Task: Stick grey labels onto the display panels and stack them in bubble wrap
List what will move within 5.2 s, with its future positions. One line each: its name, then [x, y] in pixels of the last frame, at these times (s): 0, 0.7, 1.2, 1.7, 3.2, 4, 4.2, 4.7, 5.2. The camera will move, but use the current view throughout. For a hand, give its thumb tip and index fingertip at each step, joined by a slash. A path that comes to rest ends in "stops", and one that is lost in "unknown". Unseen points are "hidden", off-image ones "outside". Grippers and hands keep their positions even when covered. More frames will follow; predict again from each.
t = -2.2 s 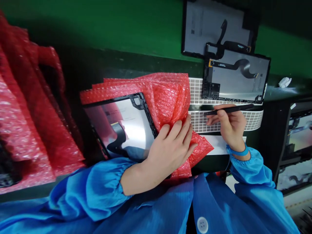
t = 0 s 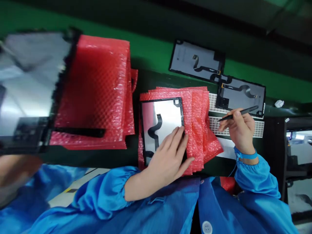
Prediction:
black tweezers: [239, 113] [211, 117] [209, 117] [211, 116] [203, 119] [242, 125] [267, 141] [259, 158] [258, 157]
display panel with flex cable: [162, 130] [171, 131] [170, 130] [171, 130] [184, 143] stops
display panel with flex cable: [197, 62] [197, 62] [197, 62] [197, 62] [232, 85] [242, 97] [240, 94] stops
red bubble wrap bag: [168, 132] [175, 133] stops
left hand: [192, 156]/[189, 136] [194, 151]/[192, 135] [193, 152]/[192, 135] [195, 151]/[192, 128] [227, 67]/[223, 72] [227, 90]/[224, 84] [229, 147]/[229, 139] [226, 178]/[232, 157] [226, 178]/[232, 158]
right hand: [233, 110]/[227, 115] [204, 115]/[202, 120] [202, 115]/[200, 120] [205, 113]/[202, 118] [198, 117]/[194, 118] [247, 125]/[229, 121] [264, 138]/[252, 135] [255, 154]/[249, 154] [253, 154]/[248, 155]

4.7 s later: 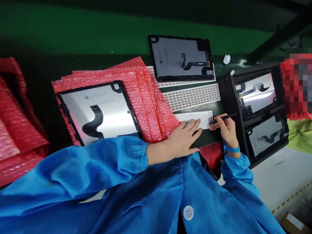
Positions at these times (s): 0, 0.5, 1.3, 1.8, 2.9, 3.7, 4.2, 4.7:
black tweezers: [222, 119] [222, 118] [224, 112] [223, 117] [178, 100] [114, 102] [117, 99] [154, 103]
display panel with flex cable: [100, 117] [100, 117] [100, 117] [112, 122] [145, 126] [145, 124] [148, 125] [145, 126]
red bubble wrap bag: [108, 116] [108, 116] [108, 116] [116, 122] [148, 126] [148, 123] [151, 124] [149, 126]
left hand: [199, 149]/[201, 128] [199, 149]/[201, 129] [136, 153]/[141, 132] [100, 149]/[75, 136] [118, 127]/[92, 106] [111, 128]/[106, 113] [112, 119]/[109, 115] [103, 132]/[108, 140]
right hand: [217, 117]/[215, 119] [216, 117]/[215, 120] [220, 108]/[220, 112] [218, 114]/[217, 118] [169, 96]/[175, 105] [95, 102]/[113, 109] [98, 98]/[116, 105] [141, 103]/[145, 106]

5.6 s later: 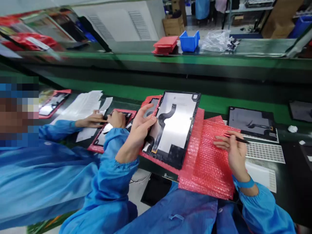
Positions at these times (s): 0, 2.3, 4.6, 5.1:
display panel with flex cable: [172, 129] [152, 111] hidden hidden
display panel with flex cable: [301, 111] [285, 114] [203, 146] [194, 140]
red bubble wrap bag: [175, 138] [156, 109] hidden hidden
red bubble wrap bag: [214, 159] [214, 159] [214, 159] [207, 149]
left hand: [157, 117]/[152, 106] [257, 107]/[257, 100] [216, 131]/[216, 124] [228, 167]/[227, 157]

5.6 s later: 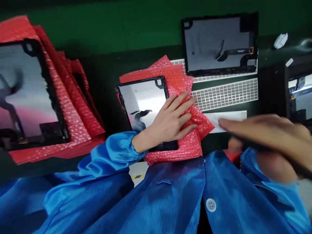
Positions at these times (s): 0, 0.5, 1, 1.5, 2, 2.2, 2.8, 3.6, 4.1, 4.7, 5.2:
black tweezers: [268, 151] [234, 83] [240, 76] [231, 81] [263, 96] [260, 104] [274, 68] [266, 72] [246, 96] [274, 86] [262, 95]
red bubble wrap bag: [161, 117] [158, 116] [155, 116] [153, 115] [148, 118] [149, 116] [154, 117] [157, 120] [157, 121] [156, 119] [159, 118]
sheet of grey labels: [223, 94] [223, 94] [223, 94] [219, 98] [211, 99] [211, 99] [215, 97] [220, 95] [224, 94] [219, 94] [223, 95]
left hand: [194, 125]/[188, 120] [192, 122]/[190, 115] [192, 122]/[190, 113] [186, 122]/[186, 117] [185, 122]/[188, 116] [186, 121]/[187, 114] [188, 119]/[192, 109] [192, 119]/[197, 105] [193, 119]/[192, 106] [193, 114]/[192, 95] [191, 133]/[195, 115]
right hand: [236, 128]/[219, 110] [224, 81]/[217, 76] [223, 76]/[217, 78] [218, 79]/[215, 80] [254, 92]/[255, 80] [257, 102]/[258, 91] [269, 75]/[265, 68] [258, 76]/[253, 71] [232, 99]/[237, 88] [262, 79]/[247, 71] unknown

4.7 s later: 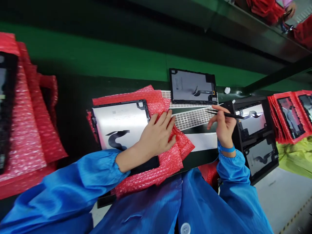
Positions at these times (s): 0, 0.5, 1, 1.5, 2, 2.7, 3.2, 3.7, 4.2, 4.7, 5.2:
black tweezers: [226, 114] [221, 119] [215, 125] [199, 111] [185, 112] [189, 107] [164, 115] [162, 115] [162, 115] [197, 114] [225, 137]
display panel with flex cable: [123, 133] [123, 133] [123, 133] [123, 133] [123, 133] [123, 133] [119, 139] [117, 138] [114, 136] [116, 137] [120, 136]
red bubble wrap bag: [135, 140] [140, 139] [137, 138] [131, 136] [129, 136] [131, 133] stops
left hand: [176, 134]/[174, 117] [174, 151]/[178, 134] [185, 146]/[179, 126] [180, 142]/[175, 128] [180, 140]/[175, 127] [153, 150]/[149, 136] [154, 149]/[150, 138] [150, 145]/[147, 135] [150, 144]/[145, 126] [149, 144]/[146, 127] [206, 167]/[208, 149]

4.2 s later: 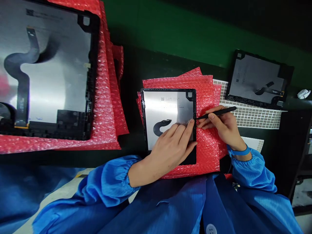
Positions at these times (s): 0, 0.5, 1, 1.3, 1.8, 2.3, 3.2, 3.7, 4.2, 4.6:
black tweezers: [216, 113] [263, 123] [274, 155] [272, 158] [271, 156] [294, 154] [170, 111] [168, 110] [169, 110] [172, 108]
display panel with flex cable: [169, 125] [170, 126] [174, 126] [174, 126] [174, 126] [174, 126] [179, 127] stops
left hand: [194, 140]/[194, 120] [193, 139]/[193, 121] [241, 180]/[248, 162] [239, 174]/[241, 154] [236, 174]/[241, 154] [241, 193]/[228, 174] [158, 134]/[156, 116] [157, 134]/[157, 116] [157, 135]/[154, 114] [157, 134]/[152, 114]
right hand: [208, 114]/[206, 114] [261, 122]/[252, 119] [270, 152]/[267, 151] [267, 154]/[262, 153] [266, 153]/[261, 152] [288, 150]/[279, 149] [155, 112]/[165, 111] [154, 111]/[162, 110] [155, 112]/[162, 110] [158, 108]/[167, 108]

